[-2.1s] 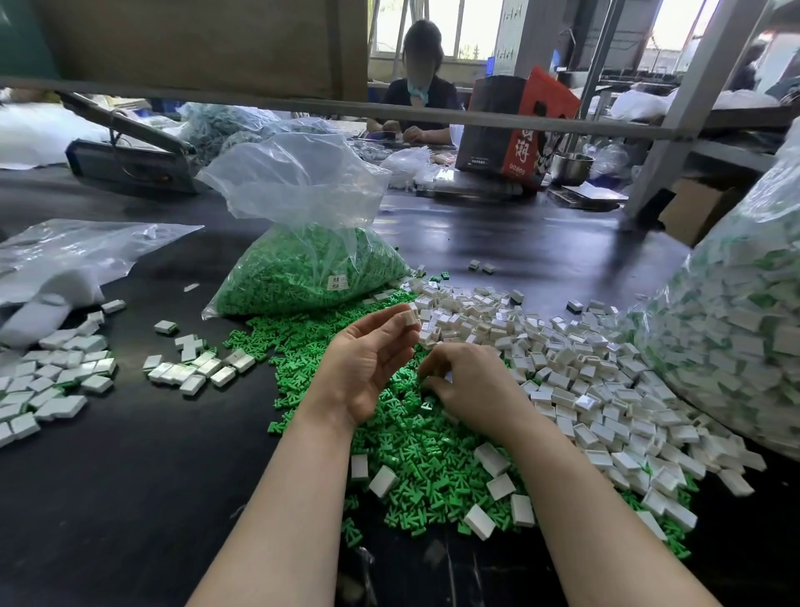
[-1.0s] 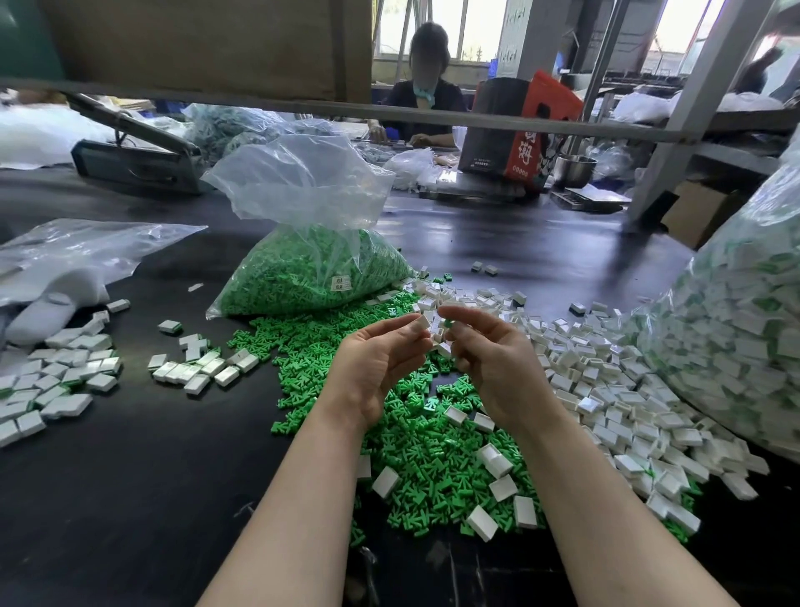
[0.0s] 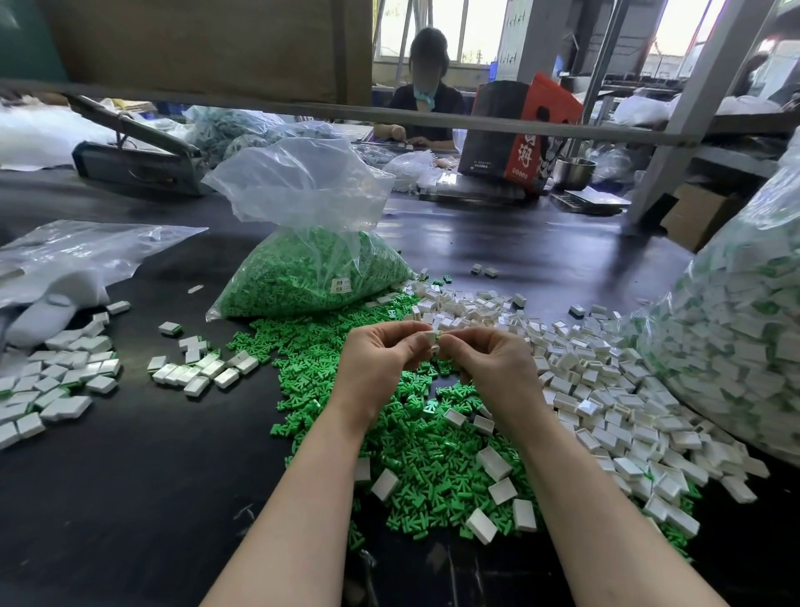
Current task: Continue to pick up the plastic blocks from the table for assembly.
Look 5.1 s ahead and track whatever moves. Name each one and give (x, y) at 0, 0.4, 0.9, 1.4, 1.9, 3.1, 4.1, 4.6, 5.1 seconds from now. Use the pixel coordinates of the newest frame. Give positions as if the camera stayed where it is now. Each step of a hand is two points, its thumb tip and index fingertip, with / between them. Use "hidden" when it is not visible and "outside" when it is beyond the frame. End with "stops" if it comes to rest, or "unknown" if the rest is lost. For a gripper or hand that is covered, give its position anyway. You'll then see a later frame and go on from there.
white plastic block: (430, 340) (431, 352) (430, 365) (431, 352) (430, 350) hidden (438, 355) (452, 347) (454, 349)
small green plastic insert: (436, 335) (436, 350) (435, 365) (436, 348) hidden hidden (442, 354) (457, 346) (459, 350)
left hand: (429, 337)/(433, 332) (428, 356)/(433, 352) (427, 369)/(434, 363) (429, 353)/(434, 346) (427, 348)/(425, 369) (433, 368)/(419, 382) (437, 358)/(442, 352) (451, 351)/(455, 337) (454, 354)/(460, 342)
right hand: (440, 339)/(438, 338) (435, 358)/(435, 362) (432, 369)/(435, 374) (436, 354)/(436, 360) (436, 350)/(435, 369) (435, 370)/(425, 383) (449, 343)/(450, 376) (461, 315)/(436, 377) (458, 325)/(438, 368)

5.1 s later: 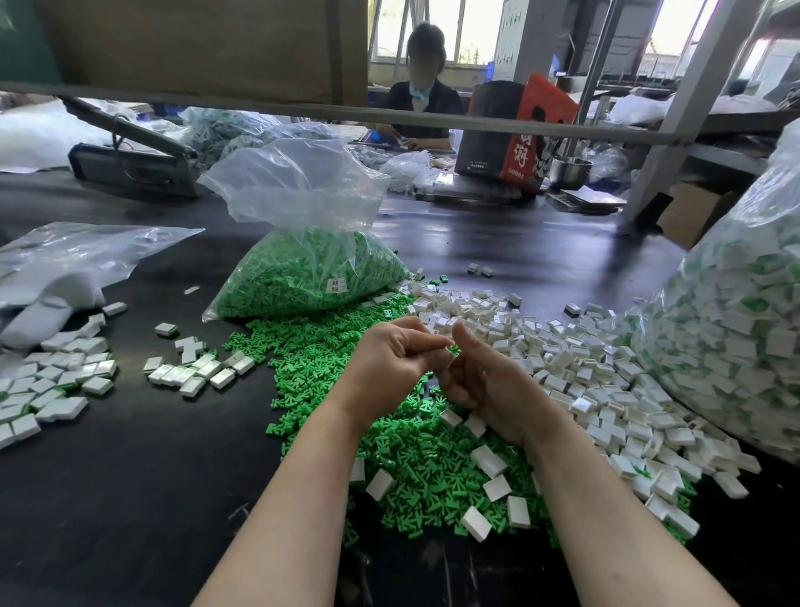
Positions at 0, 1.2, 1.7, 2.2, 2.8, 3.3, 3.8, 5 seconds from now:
white plastic block: (449, 348) (433, 340) (431, 342) (429, 348) (432, 367) (431, 359) stops
small green plastic insert: (454, 349) (443, 338) (435, 340) (434, 343) hidden hidden (436, 351) (433, 353)
left hand: (448, 353)/(454, 341) (424, 349)/(433, 341) (426, 348)/(427, 341) (423, 353)/(428, 344) (426, 368)/(430, 364) (424, 373)/(428, 370) (424, 356)/(428, 349) (425, 356)/(425, 355)
right hand: (452, 324)/(433, 367) (451, 339)/(451, 329) (436, 343)/(439, 337) (434, 352)/(433, 356) (431, 368)/(435, 372) (428, 374)/(434, 378) (439, 354)/(441, 350) (434, 353)/(433, 362)

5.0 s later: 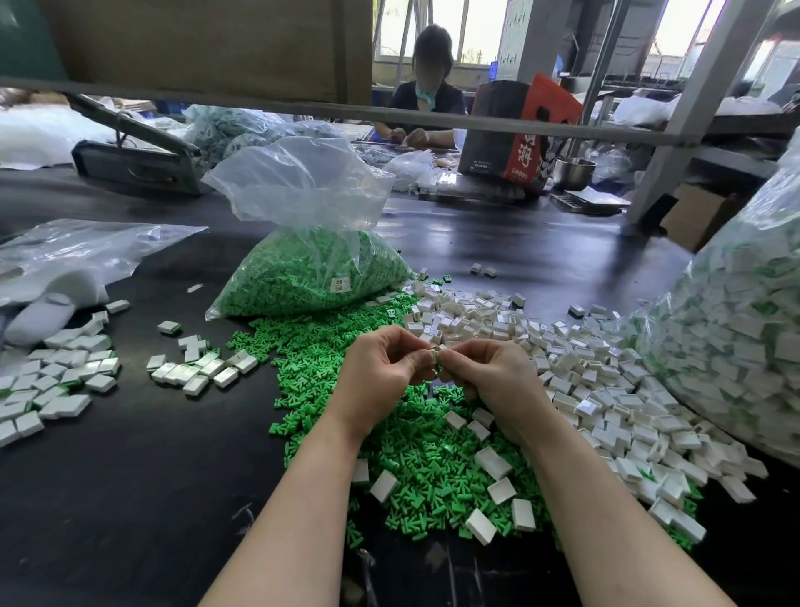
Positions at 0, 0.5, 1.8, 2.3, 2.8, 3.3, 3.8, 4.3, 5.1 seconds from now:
white plastic block: (434, 355) hidden (439, 337) (448, 344) (447, 346) (446, 348) (446, 350) (445, 344) (441, 341)
small green plastic insert: (438, 353) hidden (443, 336) (452, 344) (451, 346) (448, 348) (448, 350) (449, 344) (445, 340)
left hand: (429, 356)/(429, 355) (425, 369)/(427, 366) (437, 344)/(440, 334) (446, 350)/(453, 338) (445, 350)/(453, 335) (443, 353)/(451, 337) (444, 352)/(454, 339) (443, 348)/(454, 341) (439, 345)/(444, 340)
right hand: (438, 354)/(438, 363) (435, 369)/(439, 375) (467, 314)/(434, 361) (451, 322)/(426, 360) (452, 330)/(423, 357) (451, 333)/(420, 357) (450, 330)/(419, 358) (454, 327)/(423, 360) (449, 323)/(429, 354)

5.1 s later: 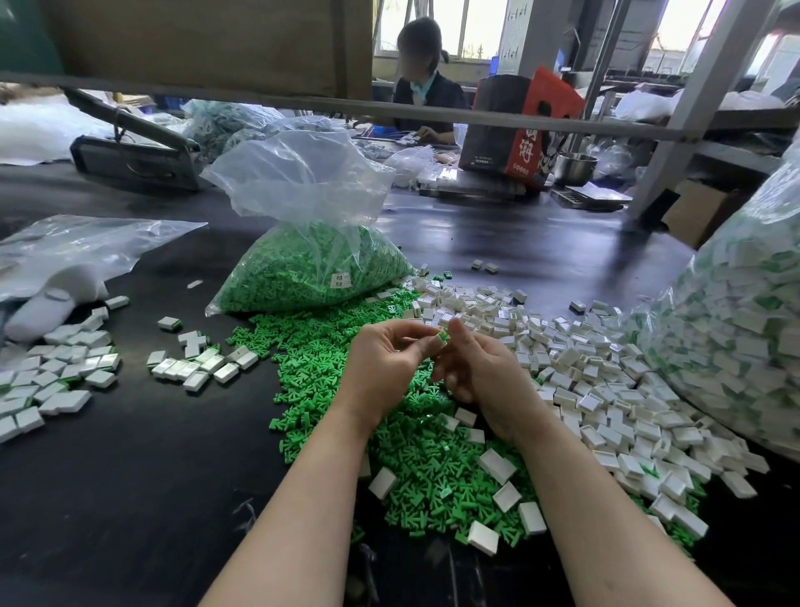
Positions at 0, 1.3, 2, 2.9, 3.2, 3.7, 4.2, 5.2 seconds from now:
left hand: (439, 341)/(445, 336) (444, 338)/(453, 329) (451, 340)/(458, 329) (451, 337)/(468, 337) (449, 338)/(464, 346) (449, 337)/(452, 337) (440, 334)/(440, 338) (440, 343)/(436, 346)
right hand: (450, 319)/(429, 350) (468, 309)/(432, 348) (461, 311)/(426, 355) (447, 320)/(408, 331) (447, 323)/(413, 334) (444, 324)/(415, 334) (456, 318)/(410, 360) (441, 332)/(411, 353)

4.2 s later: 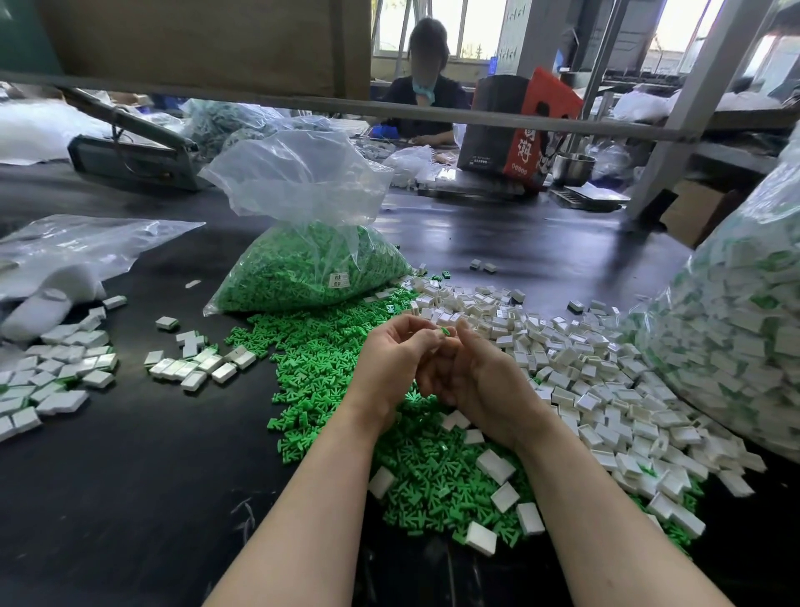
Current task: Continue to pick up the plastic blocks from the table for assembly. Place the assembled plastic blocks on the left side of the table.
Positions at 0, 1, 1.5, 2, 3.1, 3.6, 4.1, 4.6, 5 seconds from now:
white plastic block: (442, 333) hidden hidden (440, 331) hidden (246, 362) stops
white plastic block: hidden hidden hidden hidden hidden hidden (448, 340) (417, 327) (416, 332)
left hand: (438, 334)/(438, 337) (439, 342)/(434, 346) (444, 342)/(436, 345) (437, 336)/(440, 336) (237, 362)/(241, 346) (335, 323)/(336, 316) (430, 336)/(433, 327) (425, 334)/(419, 321) (432, 342)/(419, 328)
right hand: (454, 318)/(408, 360) (439, 332)/(409, 353) (438, 329)/(410, 331) (451, 318)/(415, 355) (458, 340)/(461, 347) (468, 358)/(468, 329) (450, 345)/(454, 332) (406, 387)/(407, 367) (426, 370)/(423, 369)

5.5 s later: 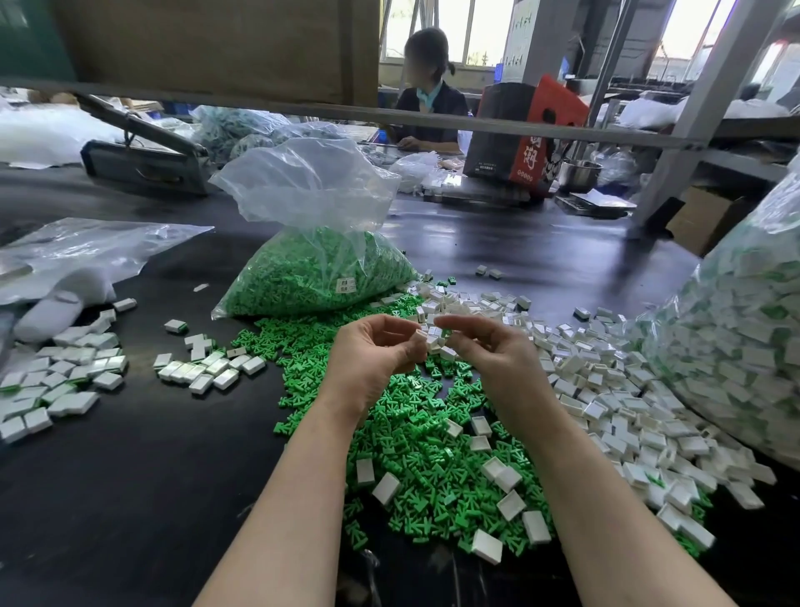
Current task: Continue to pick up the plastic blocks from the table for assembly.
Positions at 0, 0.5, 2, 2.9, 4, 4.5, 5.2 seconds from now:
white plastic block: (422, 335) (437, 340) (437, 339) (437, 352) (444, 358) (442, 355) (441, 351)
small green plastic insert: (445, 334) (452, 330) (444, 335) (442, 351) stops
left hand: (429, 341)/(422, 334) (441, 347)/(439, 335) (444, 348)/(435, 338) (434, 353)/(430, 369) (441, 357)/(440, 383) (443, 363)/(442, 388) (436, 352)/(442, 379)
right hand: (449, 338)/(436, 320) (459, 327)/(459, 324) (448, 334)/(448, 329) (443, 351)/(444, 362) (443, 367)/(439, 371) (439, 371)/(441, 383) (442, 357)/(441, 373)

